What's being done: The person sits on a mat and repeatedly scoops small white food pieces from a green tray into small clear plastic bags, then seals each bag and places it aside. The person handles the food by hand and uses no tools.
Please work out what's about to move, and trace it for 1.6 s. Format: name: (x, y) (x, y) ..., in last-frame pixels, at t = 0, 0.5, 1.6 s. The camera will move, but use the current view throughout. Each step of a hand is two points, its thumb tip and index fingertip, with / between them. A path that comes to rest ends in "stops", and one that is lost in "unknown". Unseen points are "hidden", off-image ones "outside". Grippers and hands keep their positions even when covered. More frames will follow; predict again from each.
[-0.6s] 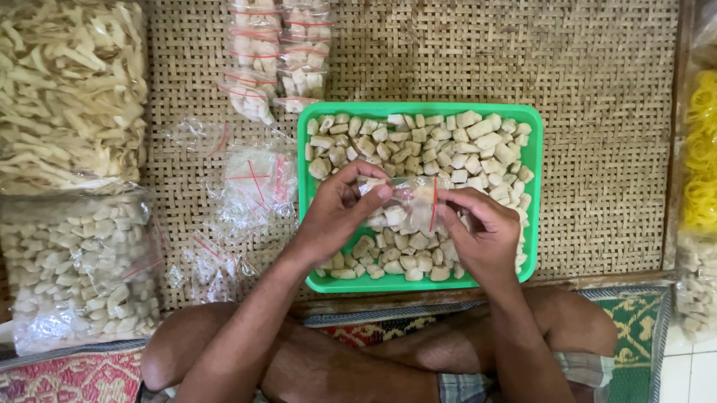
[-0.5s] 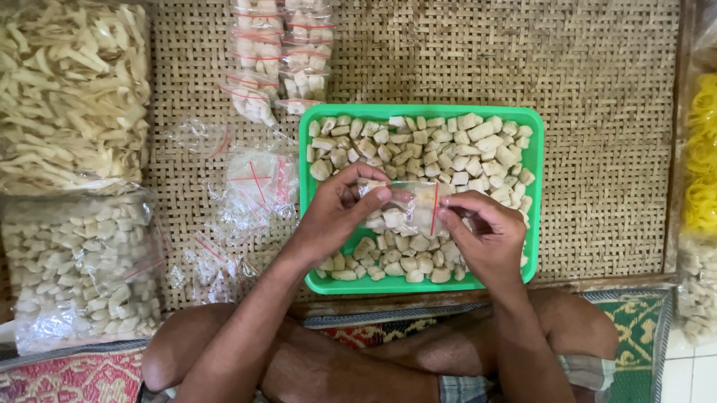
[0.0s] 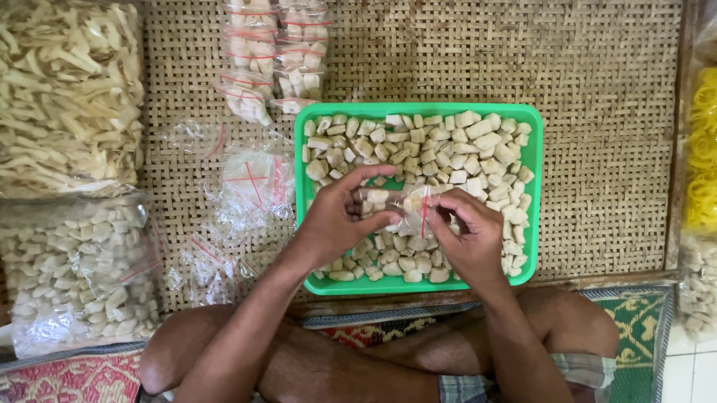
small clear zip bag with white food pieces: (401, 210) (399, 217) (395, 226)
left hand: (391, 225)/(391, 172) (395, 208)/(405, 188) (391, 225)/(402, 191)
right hand: (426, 205)/(425, 202) (421, 225)/(411, 219) (416, 233)/(406, 225)

